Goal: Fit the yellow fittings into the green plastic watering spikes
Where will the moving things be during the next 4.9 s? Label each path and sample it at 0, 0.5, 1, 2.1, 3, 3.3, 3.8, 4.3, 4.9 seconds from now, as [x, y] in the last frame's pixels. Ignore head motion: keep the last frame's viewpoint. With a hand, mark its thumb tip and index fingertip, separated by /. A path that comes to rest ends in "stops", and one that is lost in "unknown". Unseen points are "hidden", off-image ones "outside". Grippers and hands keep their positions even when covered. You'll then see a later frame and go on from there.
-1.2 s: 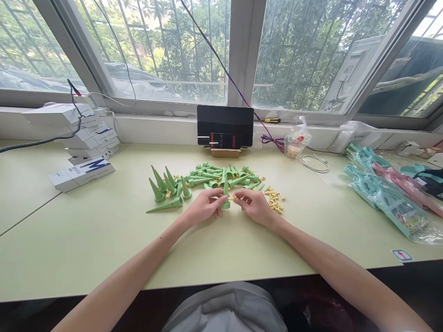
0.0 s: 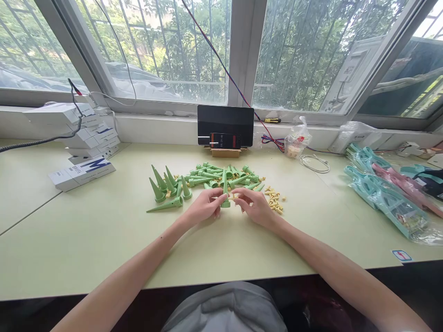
left hand: [230, 195]/[225, 205] [229, 194]/[227, 201] [228, 195]/[226, 200] [230, 197]/[231, 195] [230, 200]/[229, 203] [229, 198]/[225, 203] stops
right hand: [235, 200]/[230, 196] [233, 202]/[229, 196] [233, 204]/[232, 199] [237, 198]/[243, 209] [238, 194]/[241, 207] [234, 198]/[236, 201] [232, 203]/[233, 199] [232, 205]/[233, 201] [233, 205]/[237, 206]

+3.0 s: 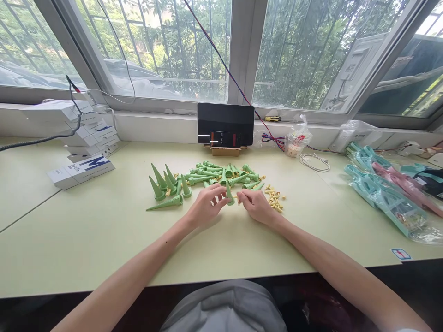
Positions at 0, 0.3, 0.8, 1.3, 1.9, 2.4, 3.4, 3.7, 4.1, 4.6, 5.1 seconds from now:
right hand: [238, 193]/[241, 206] [234, 197]/[236, 199] [232, 201]/[233, 197] [232, 203]/[233, 199] [233, 203]/[236, 204] [234, 202]/[238, 206] [237, 198]/[247, 207] [236, 196]/[247, 206] [231, 202]/[234, 203] [232, 202]/[234, 205] [234, 201]/[242, 209]

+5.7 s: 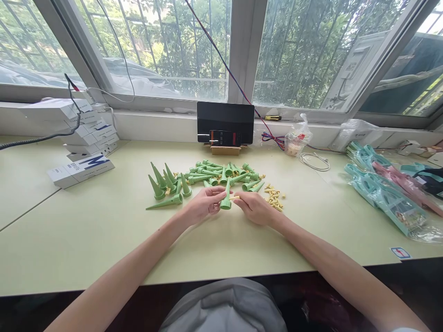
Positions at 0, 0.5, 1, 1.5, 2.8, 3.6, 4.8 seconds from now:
small yellow fitting: [234, 198] [235, 196] [236, 196] [236, 195] [238, 194] [239, 193] [239, 190]

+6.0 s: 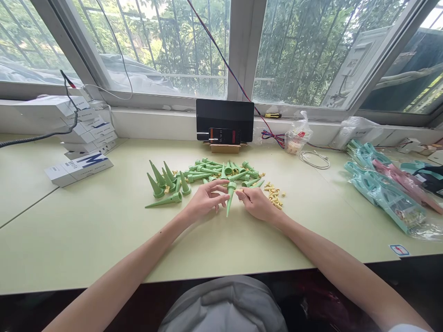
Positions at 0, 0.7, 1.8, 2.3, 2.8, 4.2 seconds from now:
left hand: [232, 195]/[231, 184] [232, 193]/[231, 189] [232, 196]/[230, 189] [231, 195]/[231, 190] [230, 195]/[232, 190] [228, 186]/[228, 195]

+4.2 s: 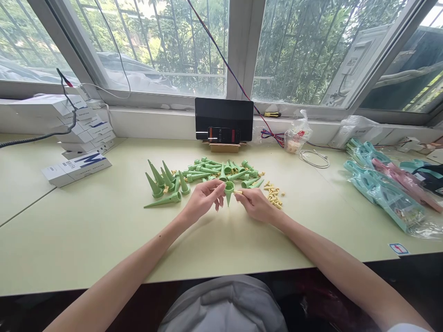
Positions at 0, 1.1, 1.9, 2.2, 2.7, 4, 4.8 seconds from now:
left hand: [228, 185]/[227, 195] [230, 192]/[233, 187] [228, 189]/[230, 194] [229, 191]/[229, 193] [230, 193]/[231, 185] [232, 196]/[230, 187] [228, 190]/[229, 189]

